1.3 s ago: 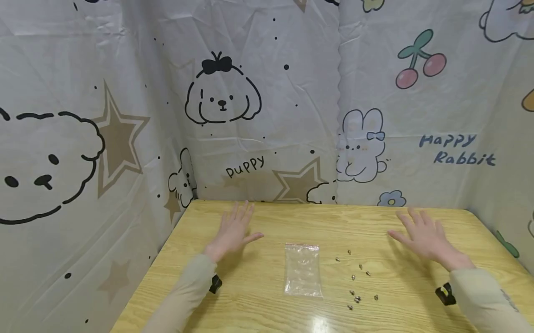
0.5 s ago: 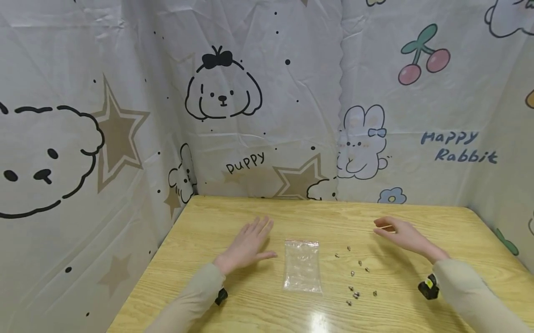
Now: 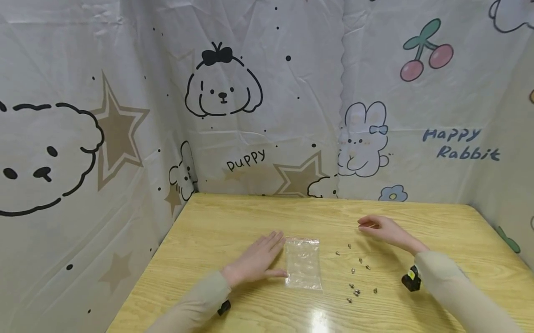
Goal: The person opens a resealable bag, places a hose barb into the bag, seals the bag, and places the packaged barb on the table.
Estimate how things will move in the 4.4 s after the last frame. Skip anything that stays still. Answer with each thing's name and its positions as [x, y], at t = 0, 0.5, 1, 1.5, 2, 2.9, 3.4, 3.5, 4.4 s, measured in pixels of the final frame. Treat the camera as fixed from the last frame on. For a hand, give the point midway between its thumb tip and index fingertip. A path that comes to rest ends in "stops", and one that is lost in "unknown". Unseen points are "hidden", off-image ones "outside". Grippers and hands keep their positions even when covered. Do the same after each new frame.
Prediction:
left hand: [285, 253] [293, 272] [296, 271] [296, 270] [296, 269] [293, 262] [291, 256] [292, 256] [306, 246]
right hand: [356, 223] [338, 226] [318, 232] [314, 240] [312, 239] [312, 246] [314, 252] [314, 251] [309, 247]

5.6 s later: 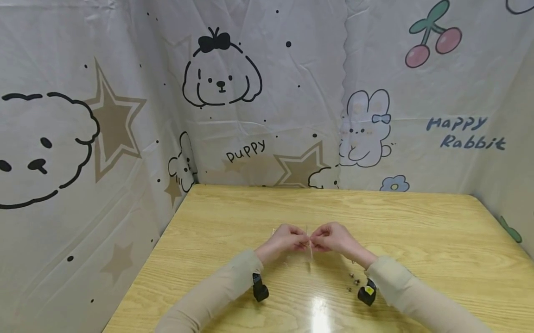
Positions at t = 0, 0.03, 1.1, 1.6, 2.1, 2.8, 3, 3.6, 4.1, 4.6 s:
clear resealable plastic bag: [297, 249] [297, 249] [303, 248] [304, 246] [301, 249] [309, 244] [309, 242] [309, 244] [306, 242] [303, 240]
left hand: [308, 238] [308, 238] [303, 239] [296, 235] [302, 233] [311, 237] [310, 236] [312, 235] [312, 240] [309, 239]
right hand: [310, 238] [310, 238] [316, 235] [322, 232] [321, 233] [321, 230] [322, 231] [320, 231] [322, 232] [339, 223]

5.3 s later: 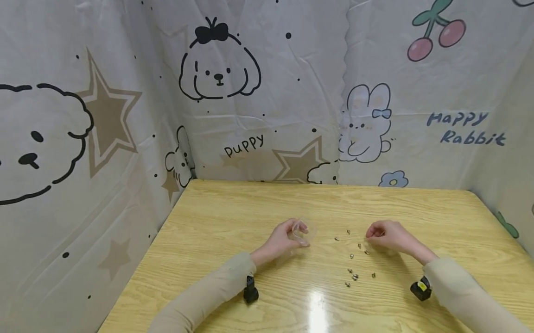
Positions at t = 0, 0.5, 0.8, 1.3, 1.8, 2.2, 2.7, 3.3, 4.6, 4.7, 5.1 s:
small metal hose barb: [366, 253] [366, 253] [366, 253] [365, 251] [366, 250] [363, 236] [340, 226] [311, 224] hidden hidden hidden
right hand: [364, 238] [363, 250] [363, 250] [362, 250] [364, 249] [361, 235] [337, 225] [312, 221] [367, 259] [370, 264] [369, 271]

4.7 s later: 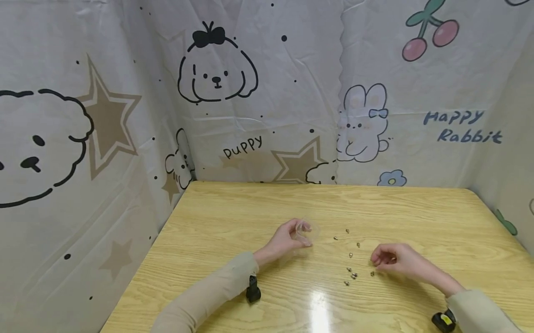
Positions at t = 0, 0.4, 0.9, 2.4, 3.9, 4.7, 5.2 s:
small metal hose barb: [372, 274] [372, 274] [372, 274] [324, 225] hidden hidden hidden
right hand: [368, 263] [368, 269] [367, 270] [323, 225] [358, 242] [354, 243] [354, 237]

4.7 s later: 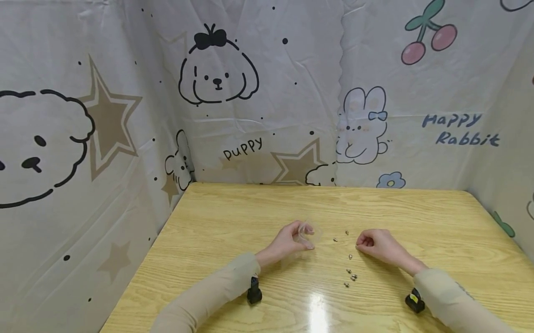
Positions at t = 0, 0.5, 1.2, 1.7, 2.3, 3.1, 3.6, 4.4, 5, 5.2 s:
small metal hose barb: [357, 246] [356, 239] [328, 227] [312, 227] hidden hidden hidden hidden hidden hidden
small metal hose barb: [347, 233] [347, 233] [347, 233] [347, 233] [347, 233] [347, 233] [346, 231] [342, 221] [321, 223] [313, 226]
right hand: [354, 244] [354, 238] [326, 225] [313, 224] [337, 219] [344, 231] [343, 230] [340, 219] [319, 221] [313, 223]

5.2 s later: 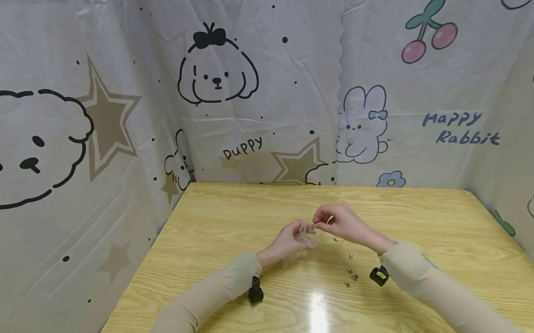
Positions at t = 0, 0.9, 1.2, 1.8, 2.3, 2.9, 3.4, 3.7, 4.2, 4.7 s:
small metal hose barb: [350, 256] [350, 256] [350, 256] [350, 256] [350, 253] [337, 230] [315, 227] [313, 228] hidden hidden
right hand: [313, 223] [338, 233] [347, 243] [347, 252] [348, 250] [334, 229] [314, 224] [313, 225] [333, 238] [351, 259]

